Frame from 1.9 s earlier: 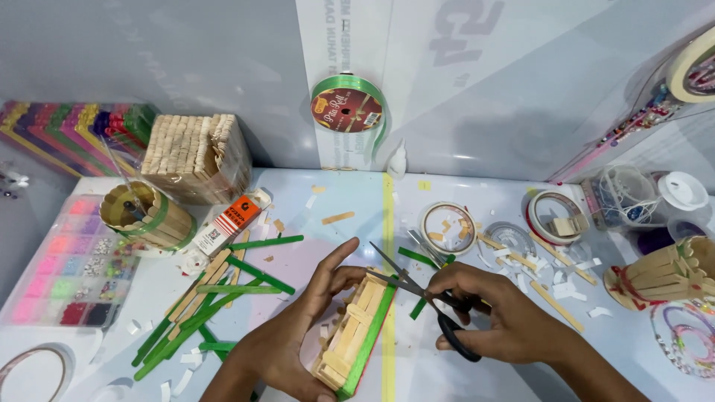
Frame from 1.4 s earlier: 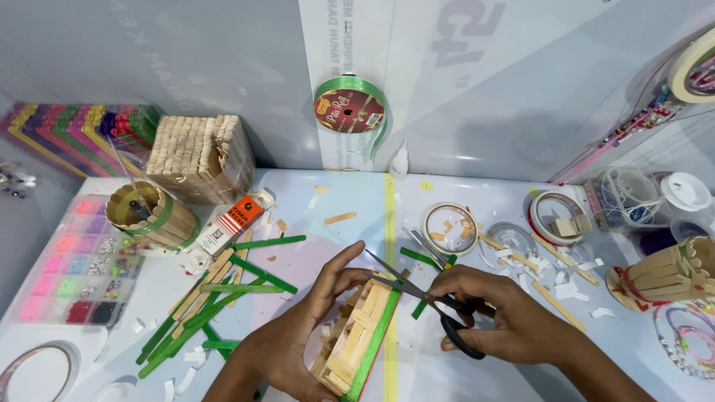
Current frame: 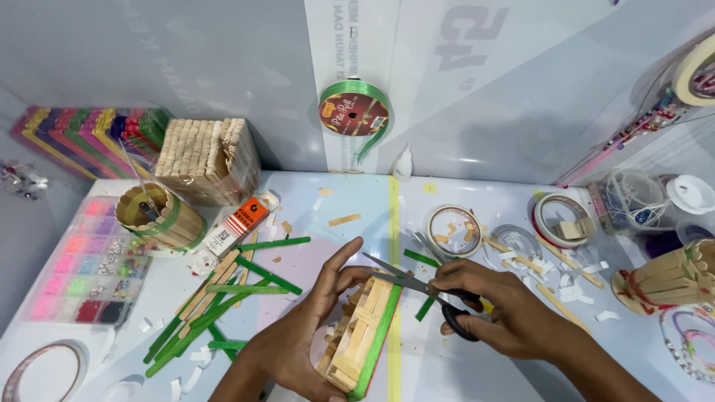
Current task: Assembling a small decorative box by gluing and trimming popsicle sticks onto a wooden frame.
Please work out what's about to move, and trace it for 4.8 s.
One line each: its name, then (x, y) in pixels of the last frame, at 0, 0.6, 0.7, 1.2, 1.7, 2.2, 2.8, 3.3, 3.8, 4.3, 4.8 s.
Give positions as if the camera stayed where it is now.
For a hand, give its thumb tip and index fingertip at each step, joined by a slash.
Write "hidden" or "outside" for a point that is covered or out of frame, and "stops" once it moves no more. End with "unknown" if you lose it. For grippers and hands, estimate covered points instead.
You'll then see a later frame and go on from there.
popsicle stick box: (361, 336) (362, 328) (362, 328) (347, 323) (380, 334) (382, 338) (386, 342) (385, 339) (385, 335) (387, 301) (421, 254)
black-handled scissors: (432, 291) (453, 288) (453, 287) (461, 287) (479, 290) (488, 282) (453, 310) (447, 325) stops
left hand: (340, 399)/(359, 238) (340, 397)/(355, 237) (335, 397)/(354, 238) (317, 394)/(343, 227) (362, 294)/(370, 277) (362, 300)/(371, 295) outside/(374, 312) (387, 391)/(390, 301) (401, 386)/(396, 295) (384, 385)/(330, 244) (337, 279)/(322, 218)
right hand: (454, 314)/(430, 287) (462, 329)/(454, 292) (461, 331)/(451, 293) (483, 320)/(461, 290) (502, 321)/(483, 289) (512, 311)/(496, 280) (477, 334)/(462, 316) (447, 362)/(450, 287) (407, 395)/(419, 285) (412, 377)/(441, 241) (482, 286)/(471, 197)

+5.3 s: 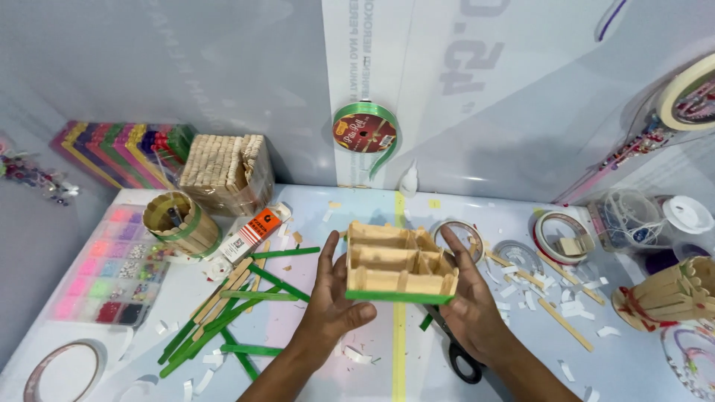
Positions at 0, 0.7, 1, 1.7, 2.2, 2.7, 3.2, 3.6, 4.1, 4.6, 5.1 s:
popsicle stick box: (400, 265) (368, 287) (357, 277) (349, 272) (337, 262) (340, 279) (343, 298) (350, 305) (350, 303) (355, 306) (359, 306)
black-handled scissors: (449, 338) (449, 338) (449, 338) (449, 338) (449, 338) (449, 338) (449, 338) (455, 335) (454, 332) (467, 319) (436, 337)
left hand: (371, 304)/(335, 232) (373, 342)/(318, 229) (377, 315)/(303, 226) (391, 324)/(289, 229) (384, 308)/(274, 225) (337, 282)/(300, 217) (324, 304)/(326, 221) (330, 318)/(335, 225) (332, 316)/(334, 224) (348, 331)/(337, 225) (357, 348)/(341, 226)
right hand: (445, 300)/(442, 228) (417, 347)/(423, 240) (424, 321)/(435, 241) (440, 290)/(451, 301) (441, 286)/(440, 287) (447, 283)/(451, 301) (434, 305)/(443, 314) (472, 359)/(474, 335) (465, 361)/(460, 336) (493, 361)/(466, 309) (470, 367)/(430, 317)

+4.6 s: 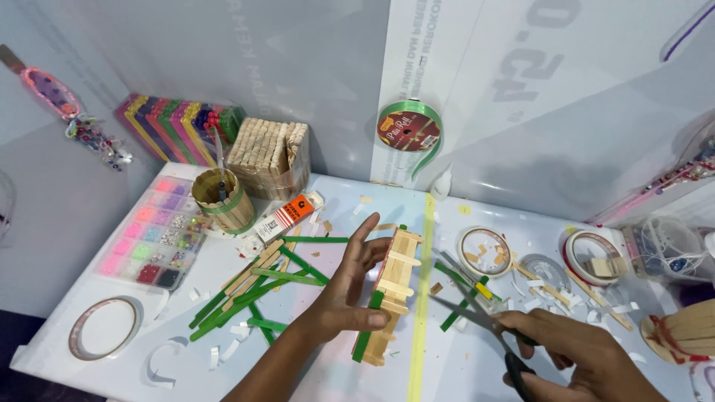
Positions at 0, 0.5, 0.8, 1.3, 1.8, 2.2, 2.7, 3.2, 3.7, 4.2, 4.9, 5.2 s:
black-handled scissors: (492, 324) (463, 335) (457, 337) (450, 338) (446, 333) (445, 333) (439, 337) (434, 339) (434, 337) (435, 330) (467, 291) (460, 302)
left hand: (384, 316)/(375, 216) (391, 334)/(381, 217) (394, 337)/(383, 217) (398, 343)/(385, 219) (398, 340)/(383, 216) (396, 339)/(381, 216) (398, 343)/(384, 217) (399, 350)/(383, 217) (398, 350)/(382, 217) (397, 341)/(382, 215) (393, 284)/(355, 215) (396, 294)/(363, 217)
right hand: (515, 369)/(492, 314) (496, 369)/(459, 316) (493, 371)/(455, 323) (485, 370)/(448, 322) (481, 366)/(448, 322) (478, 367)/(448, 319) (468, 377)/(438, 323) (462, 381)/(431, 325) (466, 376)/(432, 324) (468, 359)/(435, 320) (489, 327)/(465, 289) (489, 335)/(457, 296)

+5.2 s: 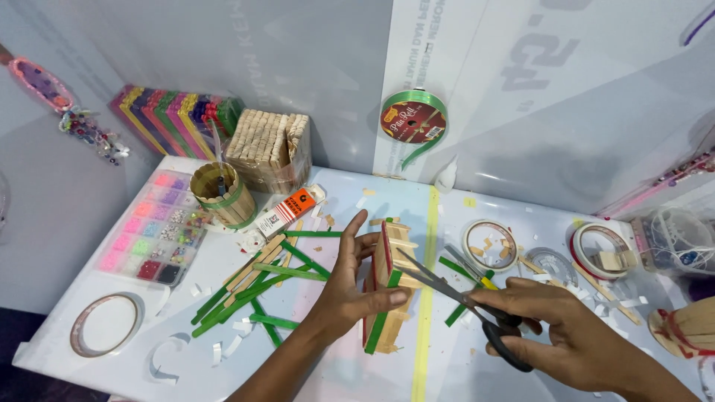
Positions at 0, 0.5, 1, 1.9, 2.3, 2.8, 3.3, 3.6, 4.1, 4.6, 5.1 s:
popsicle stick box: (389, 285) (395, 289) (396, 289) (366, 256) (363, 237) (364, 236) (367, 237) (365, 236) (365, 236) (392, 255) (392, 262)
black-handled scissors: (467, 300) (482, 316) (480, 325) (518, 315) (487, 364) stops
green popsicle stick: (458, 268) (458, 268) (458, 268) (458, 268) (458, 268) (458, 268) (458, 268) (463, 272) (496, 275) (440, 274) (397, 260)
green popsicle stick: (469, 298) (469, 298) (469, 298) (469, 298) (469, 298) (469, 298) (469, 298) (469, 298) (524, 244) stops
yellow utility knife: (488, 284) (488, 284) (488, 284) (488, 284) (488, 284) (501, 276) (527, 262) (524, 270) stops
left hand: (401, 293)/(366, 212) (404, 312)/(377, 211) (405, 313)/(376, 210) (384, 271)/(323, 198) (390, 267)/(314, 189) (394, 269)/(312, 190) (398, 270)/(318, 192) (397, 271)/(317, 194) (400, 276)/(316, 194) (424, 304)/(338, 210) (428, 302)/(354, 217)
right hand: (497, 334)/(463, 293) (516, 348)/(477, 303) (520, 354)/(480, 310) (538, 342)/(514, 309) (518, 377)/(496, 356) (505, 293)/(508, 293) (504, 286)/(505, 278) (496, 289)/(497, 291) (536, 288)/(529, 293) (479, 300)/(479, 305) (427, 290)/(423, 294)

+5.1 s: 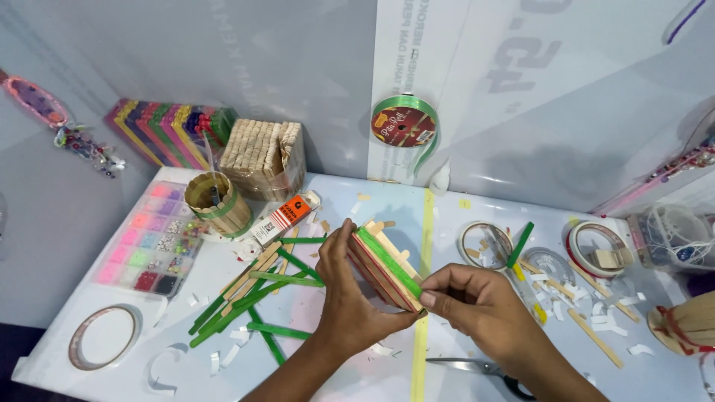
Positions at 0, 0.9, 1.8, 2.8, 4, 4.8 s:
popsicle stick box: (385, 268) (384, 267) (380, 265) (378, 265) (362, 252) (340, 240)
green popsicle stick: (391, 266) (389, 266) (386, 258) (383, 258) (441, 232) (418, 321)
left hand: (423, 307)/(346, 224) (422, 305)/(351, 224) (419, 301)/(351, 224) (418, 301)/(348, 224) (406, 292)/(316, 220) (389, 270)/(284, 211)
right hand: (422, 295)/(418, 300) (415, 284)/(416, 294) (404, 285)/(406, 281) (399, 282)/(401, 281) (437, 246)/(443, 244) (522, 230)/(533, 240)

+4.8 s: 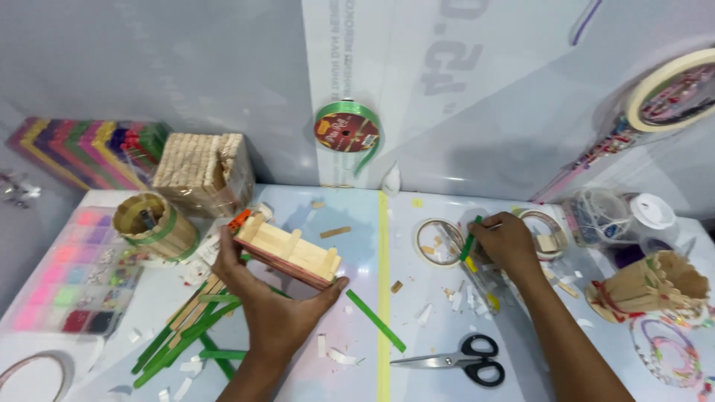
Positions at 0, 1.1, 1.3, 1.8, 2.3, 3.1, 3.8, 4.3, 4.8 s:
popsicle stick box: (287, 255) (300, 262) (300, 261) (309, 268) (316, 272) (315, 270) (318, 269) (321, 272) (323, 273)
green popsicle stick: (470, 239) (404, 246) (400, 272) (374, 285) (360, 285) (326, 275) stops
left hand: (342, 279)/(223, 230) (353, 291)/(240, 232) (353, 291)/(239, 233) (360, 298)/(253, 239) (366, 296)/(270, 244) (336, 285)/(280, 248) (330, 285)/(298, 258) (370, 298)/(287, 249) (368, 297)/(290, 250)
right hand: (470, 224)/(481, 232) (401, 260)/(401, 253) (400, 271)/(405, 279) (385, 296)/(377, 284) (358, 292)/(353, 277) (322, 280)/(324, 270) (318, 273)/(319, 266) (372, 275)/(361, 264) (365, 308)/(355, 292)

